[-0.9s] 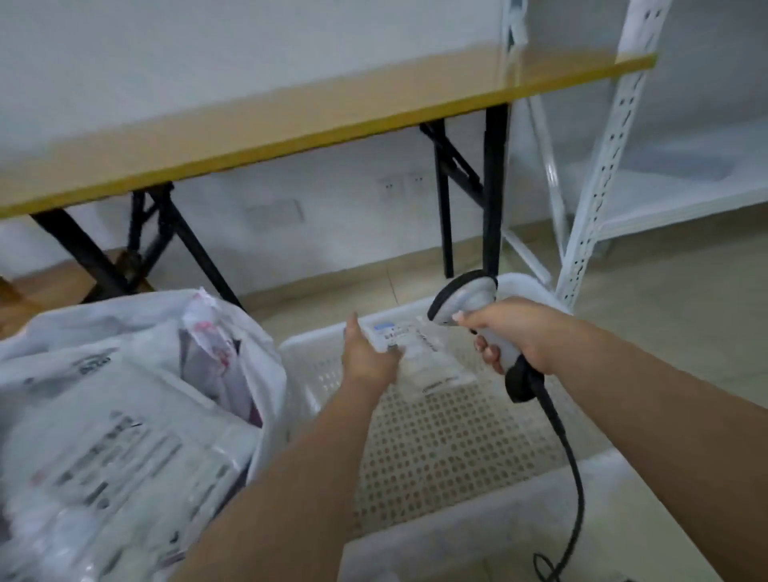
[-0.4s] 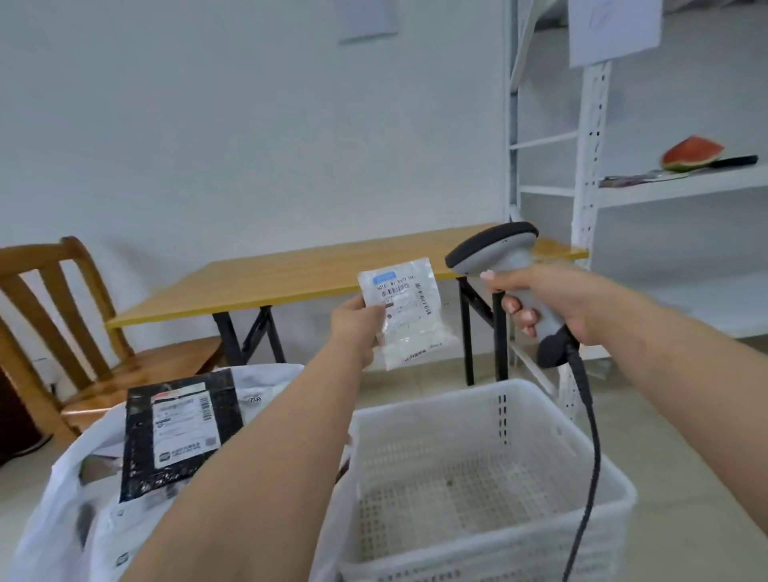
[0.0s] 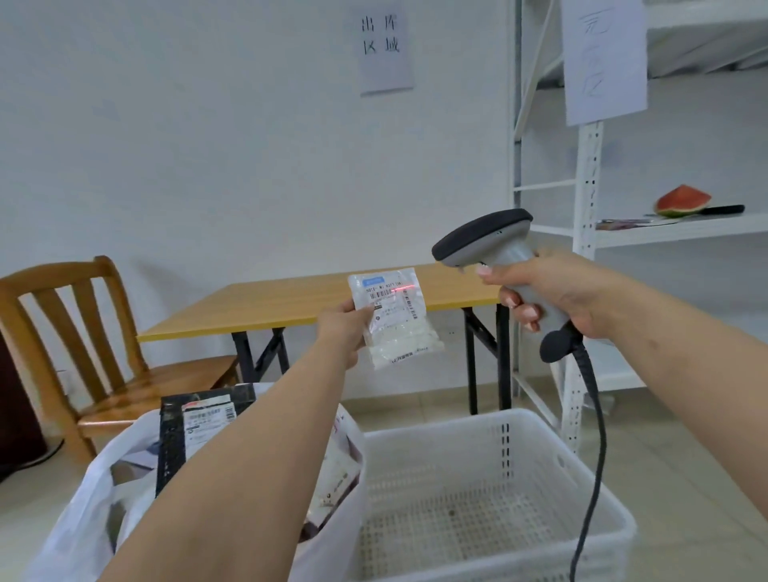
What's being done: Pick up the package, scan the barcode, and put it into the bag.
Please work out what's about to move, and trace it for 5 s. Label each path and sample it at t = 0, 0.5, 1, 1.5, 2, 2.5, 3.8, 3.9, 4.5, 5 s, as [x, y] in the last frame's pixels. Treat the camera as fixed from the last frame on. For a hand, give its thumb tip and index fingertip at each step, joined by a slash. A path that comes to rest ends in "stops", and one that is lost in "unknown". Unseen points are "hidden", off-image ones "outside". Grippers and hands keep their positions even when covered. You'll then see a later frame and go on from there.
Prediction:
small white package with blue-marked label: [395, 316] [383, 321] [260, 348] [251, 394] [255, 433] [265, 477] [281, 490] stops
gray corded barcode scanner: [498, 254] [486, 257] [410, 304] [342, 334] [361, 341] [335, 320] [324, 355] [313, 358] [312, 410] [301, 383]
large white sack: [204, 498] [204, 498] [204, 498] [204, 498] [204, 498] [204, 498] [214, 524] [210, 537] [232, 540] [168, 480]
left hand: [374, 312]/[372, 303] [360, 319]/[362, 309] [225, 348]/[220, 339] [208, 374]/[222, 377] [261, 398]/[219, 414] [272, 390]/[260, 386] [58, 342]/[62, 354] [76, 365]/[38, 378] [70, 581]/outside [70, 424]/[80, 472]
right hand: [473, 274]/[487, 280] [460, 278]/[483, 279] [387, 320]/[401, 325] [324, 351]/[341, 353] [347, 355]/[358, 359] [326, 330]/[337, 333] [309, 376]/[316, 375] [298, 385]/[303, 379] [309, 439]/[315, 434] [293, 399]/[308, 405]

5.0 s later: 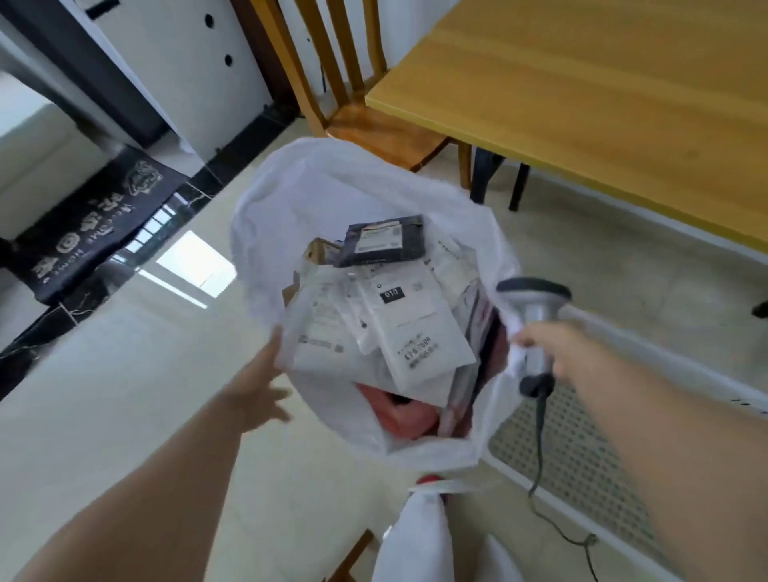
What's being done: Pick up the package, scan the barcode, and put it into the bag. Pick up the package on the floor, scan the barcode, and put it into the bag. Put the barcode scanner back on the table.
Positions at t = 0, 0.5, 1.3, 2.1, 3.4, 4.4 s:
gray corded barcode scanner: [535, 310] [585, 277] [637, 412] [526, 516] [761, 377] outside
large white sack: [378, 306] [382, 302] [392, 318] stops
flat white mailer: [454, 485] [454, 485] [454, 485] [456, 480] [482, 334] hidden
left hand: [292, 318]/[306, 343] [188, 364]/[180, 347] [447, 381]/[430, 360] [481, 506]/[455, 470] [507, 421]/[489, 346] [688, 167]/[690, 139]
right hand: [513, 337]/[529, 338] [598, 323]/[603, 316] [627, 461]/[632, 462] [525, 534]/[531, 537] [733, 426]/[746, 444] outside

